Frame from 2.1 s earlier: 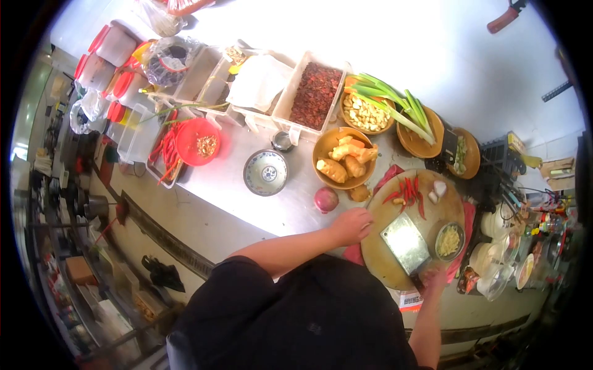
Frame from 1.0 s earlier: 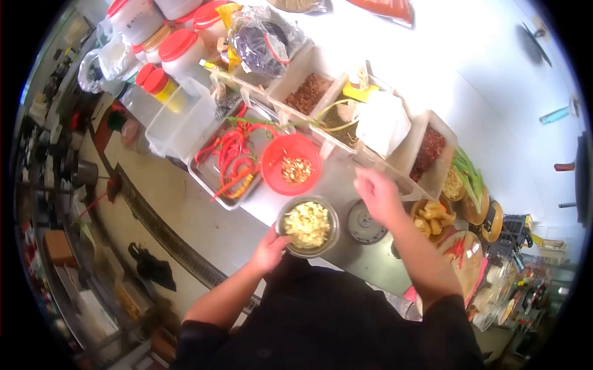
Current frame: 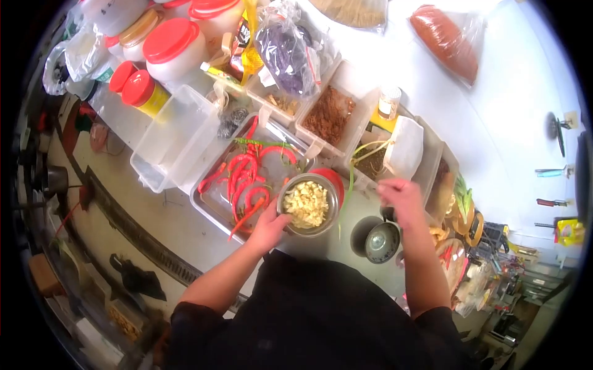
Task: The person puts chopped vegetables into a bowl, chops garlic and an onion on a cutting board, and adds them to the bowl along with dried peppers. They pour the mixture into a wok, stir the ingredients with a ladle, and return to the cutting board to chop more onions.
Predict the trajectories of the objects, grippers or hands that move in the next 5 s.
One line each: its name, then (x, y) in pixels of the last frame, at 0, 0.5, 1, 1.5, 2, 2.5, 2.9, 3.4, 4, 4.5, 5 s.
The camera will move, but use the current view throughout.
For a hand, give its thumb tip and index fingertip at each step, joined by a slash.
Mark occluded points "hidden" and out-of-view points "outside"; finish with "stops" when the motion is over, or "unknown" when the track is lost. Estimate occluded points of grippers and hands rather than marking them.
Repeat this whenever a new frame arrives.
small steel bowl of chopped garlic: (308, 204) (298, 239) (223, 252) (131, 246) (90, 223) (101, 182) (124, 164) (128, 165) stops
handful of dried red chilies: hidden hidden hidden hidden hidden hidden hidden hidden hidden (122, 156) (105, 165)
clear plastic bag of dried chilies: hidden hidden (167, 150) (167, 150) (167, 150) (141, 159) (106, 161) stops
left hand: (290, 218)/(290, 198) (278, 275)/(273, 253) (181, 293)/(180, 276) (100, 264)/(101, 255) (63, 230)/(65, 223) (76, 183)/(80, 176) (99, 165)/(102, 160) stops
right hand: (380, 188)/(379, 185) (316, 279)/(310, 268) (177, 297)/(172, 293) (112, 220)/(113, 215) (119, 173)/(122, 167) (120, 175)/(125, 175) (141, 149)/(144, 146) (140, 142)/(145, 136) (145, 138)/(151, 135) (123, 150)/(121, 152) (96, 159)/(96, 159)

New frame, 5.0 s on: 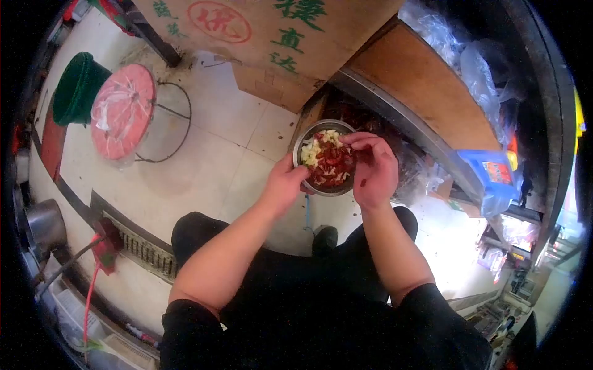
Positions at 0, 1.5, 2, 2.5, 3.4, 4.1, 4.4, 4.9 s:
small steel bowl of chopped garlic: (327, 157) (334, 159) (340, 160) (341, 160) (339, 160) (339, 161) (340, 161) (342, 179)
handful of dried red chilies: (334, 163) (341, 161) (346, 161) (346, 162) (344, 161) (343, 162) (343, 162) (343, 177)
cardboard box with green lettering and red liner: (264, 32) outside outside (234, 11) stops
left hand: (307, 167)/(311, 153) (312, 169)/(316, 154) (318, 168)/(322, 159) (319, 168)/(317, 153) (318, 168)/(319, 157) (318, 168)/(323, 155) (318, 168)/(323, 156) (324, 164)/(327, 154)

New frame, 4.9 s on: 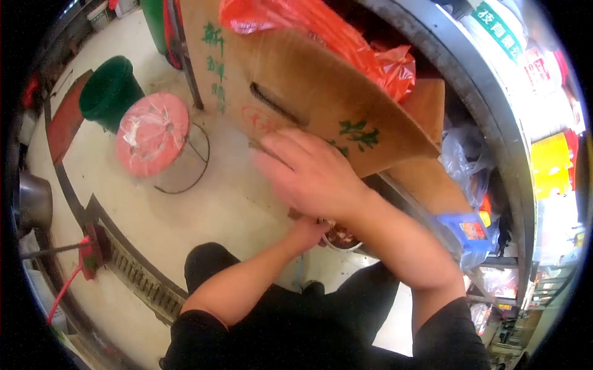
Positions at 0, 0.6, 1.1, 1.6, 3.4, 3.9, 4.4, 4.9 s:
small steel bowl of chopped garlic: (342, 236) (351, 232) outside (521, 348) (513, 357) (511, 352) (508, 356) (496, 368)
handful of dried red chilies: (343, 235) (352, 234) outside (515, 349) (511, 357) (510, 352) (507, 356) (495, 368)
cardboard box with green lettering and red liner: (296, 97) (324, 39) (340, 20) hidden hidden hidden hidden hidden
left hand: (330, 223)/(332, 216) (326, 240)/(329, 229) outside (507, 354)/(503, 349) (512, 353)/(510, 353) (510, 348)/(509, 348) (508, 353)/(507, 353) (496, 365)/(495, 365)
right hand: (288, 182)/(268, 158) (304, 101)/(292, 74) outside/(445, 360) outside outside outside outside outside

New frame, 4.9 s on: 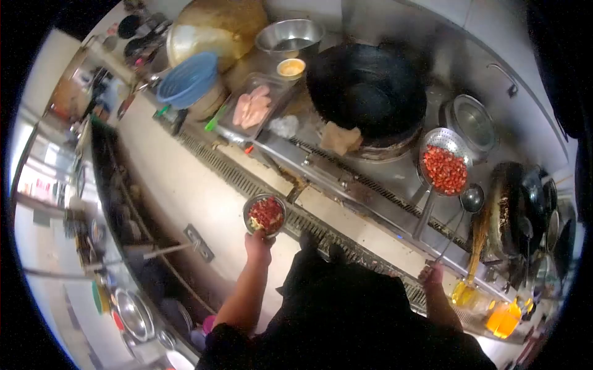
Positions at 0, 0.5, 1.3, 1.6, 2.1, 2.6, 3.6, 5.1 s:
small steel bowl of chopped garlic: (265, 215) (278, 140) stops
handful of dried red chilies: (267, 213) (280, 140) stops
long-handled steel ladle: (461, 220) (467, 229) (438, 126) (412, 107) (402, 121) (411, 132) (408, 147) (497, 177)
large black wok: (366, 92) (366, 92) (363, 96) (367, 106) (361, 94) (394, 95) (390, 107) (368, 95)
beige cloth rag: (340, 139) (340, 139) (336, 132) (321, 142) (314, 131) (331, 122) (327, 133) (352, 140)
left hand: (265, 232)/(262, 224) (273, 153)/(274, 154) (333, 125)/(334, 127) (315, 127)/(314, 128) (315, 125)/(314, 115) (342, 135)/(337, 112) (337, 146)/(327, 120) (345, 130)/(346, 135)
right hand: (433, 262)/(428, 263) (424, 277)/(425, 281) (415, 207)/(419, 204) (412, 198)/(418, 196) (412, 197)/(422, 191) (399, 209)/(410, 206) (399, 215)/(410, 212) (461, 229)/(462, 227)

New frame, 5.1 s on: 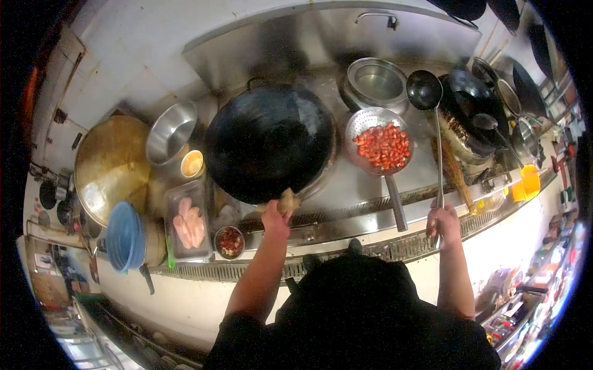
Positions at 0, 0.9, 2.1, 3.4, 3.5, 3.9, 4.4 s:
long-handled steel ladle: (436, 129) (349, 156) (359, 146) (331, 130) (355, 133) (410, 130) (489, 117)
left hand: (274, 199)/(278, 200) (278, 199)/(281, 201) (278, 199)/(281, 200) (279, 199)/(283, 201) (279, 199)/(282, 200) (271, 200)/(274, 201) (262, 202)/(268, 202)
right hand: (435, 211)/(435, 208) (375, 242)/(375, 223) (391, 228)/(386, 189) (364, 233)/(364, 197) (387, 231)/(388, 195) (436, 214)/(437, 185) (486, 145)/(488, 134)

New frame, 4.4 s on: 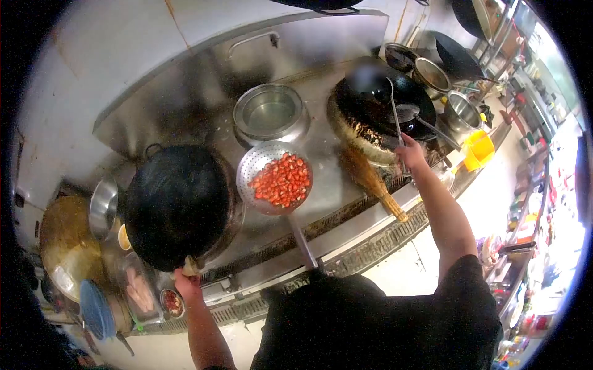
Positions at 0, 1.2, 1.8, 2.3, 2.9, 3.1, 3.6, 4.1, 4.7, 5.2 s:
long-handled steel ladle: (395, 113) (397, 111) (197, 195) (154, 225) (168, 223) (192, 218) (327, 113) (399, 115) (394, 117) (393, 117)
left hand: (177, 268)/(183, 266) (176, 267)/(185, 265) (219, 321)/(220, 319) (233, 353)/(233, 353) (228, 339)/(229, 338) (240, 337)/(240, 339) (267, 327)/(268, 328) (274, 338)/(274, 339) (276, 339)/(275, 338) (275, 334)/(276, 333)
right hand: (396, 148)/(400, 133) (424, 123)/(425, 128) (261, 220)/(257, 231) (197, 275)/(192, 249) (234, 278)/(221, 252) (250, 256)/(238, 248) (381, 163)/(367, 156) (402, 141)/(402, 132) (402, 138)/(402, 138) (419, 136)/(422, 143)

